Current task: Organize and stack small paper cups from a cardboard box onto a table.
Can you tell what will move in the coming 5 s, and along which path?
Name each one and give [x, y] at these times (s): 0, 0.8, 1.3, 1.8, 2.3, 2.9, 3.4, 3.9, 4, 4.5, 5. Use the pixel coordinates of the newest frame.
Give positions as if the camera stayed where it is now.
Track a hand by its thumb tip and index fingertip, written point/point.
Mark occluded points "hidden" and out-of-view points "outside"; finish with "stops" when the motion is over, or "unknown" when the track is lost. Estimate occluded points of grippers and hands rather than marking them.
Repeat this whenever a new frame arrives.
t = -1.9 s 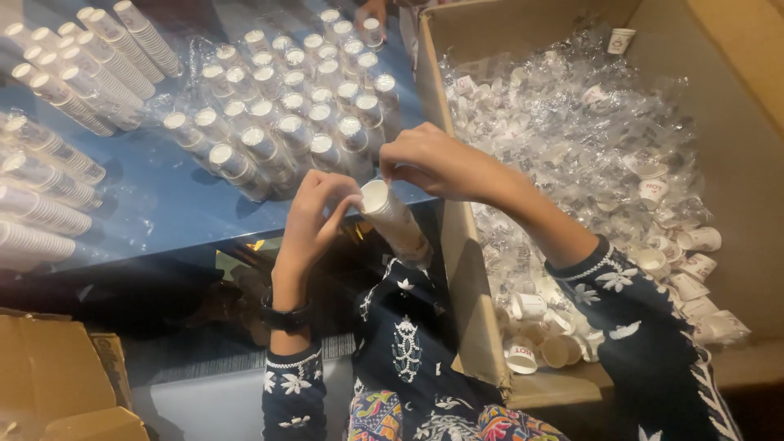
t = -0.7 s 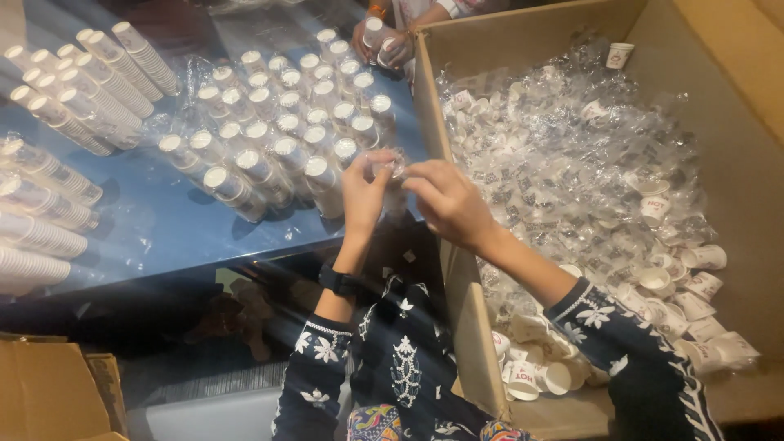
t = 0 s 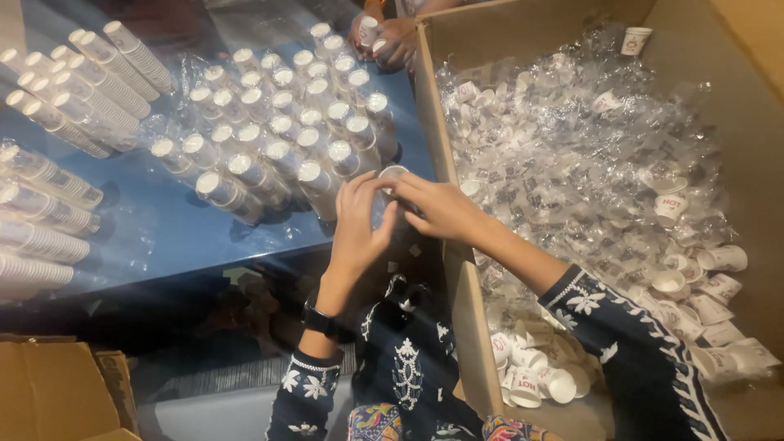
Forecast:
plastic-wrapped stack of paper cups: [391, 196] [380, 221] [335, 238] [225, 253] [261, 230] [288, 249] [249, 254] [301, 214] [314, 210] stops
white paper cup with red print: [670, 206] [670, 206] [670, 206] [670, 206] [670, 206] [670, 206] [670, 206] [670, 206] [670, 206] [670, 206] [588, 207]
left hand: [391, 206]/[388, 181] [399, 248]/[373, 221] [358, 253]/[337, 240] [264, 230]/[234, 231] [303, 221]/[288, 212] [307, 238]/[336, 212] [283, 231]/[258, 228] [326, 227]/[280, 227] [326, 237]/[276, 243] [612, 219]/[634, 212] [581, 193]/[569, 189]
right hand: [408, 215]/[391, 190] [394, 229]/[390, 218] [383, 222]/[387, 218] [382, 266]/[379, 254] [377, 264]/[371, 259] [353, 279]/[337, 242] [377, 258]/[366, 261] [475, 240]/[464, 242] [524, 228]/[512, 227] [529, 329]/[506, 322] [603, 208]/[608, 211]

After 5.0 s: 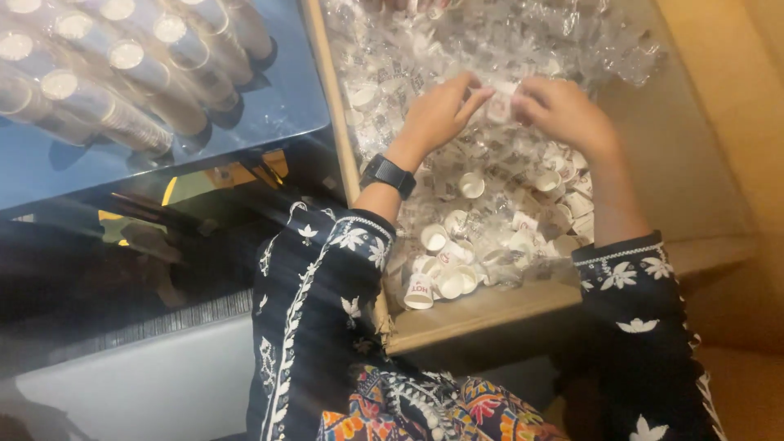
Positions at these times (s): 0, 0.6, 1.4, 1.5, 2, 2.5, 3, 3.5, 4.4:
white paper cup with red print: [500, 104] [473, 84] [490, 101] [486, 96] [472, 100] [474, 105] [505, 107] [477, 99] [493, 86]
white paper cup with red print: [472, 185] [475, 191] [496, 103] [489, 97] hidden hidden hidden hidden hidden
white paper cup with red print: hidden hidden hidden hidden hidden [446, 224] [520, 91] hidden hidden
left hand: [491, 93]/[477, 89] [488, 99]/[467, 67] [500, 118]/[502, 69] [498, 106]/[489, 77] [482, 107]/[470, 82] [481, 115]/[469, 87] [507, 126]/[495, 74] [484, 111]/[468, 83] [505, 105]/[480, 50]
right hand: [511, 110]/[514, 114] [486, 189]/[486, 190] [491, 110]/[499, 117] [499, 105]/[492, 105] [434, 236]/[430, 230] [453, 209]/[457, 209] [546, 83]/[544, 82] [462, 192]/[459, 179] [544, 52]/[551, 35]

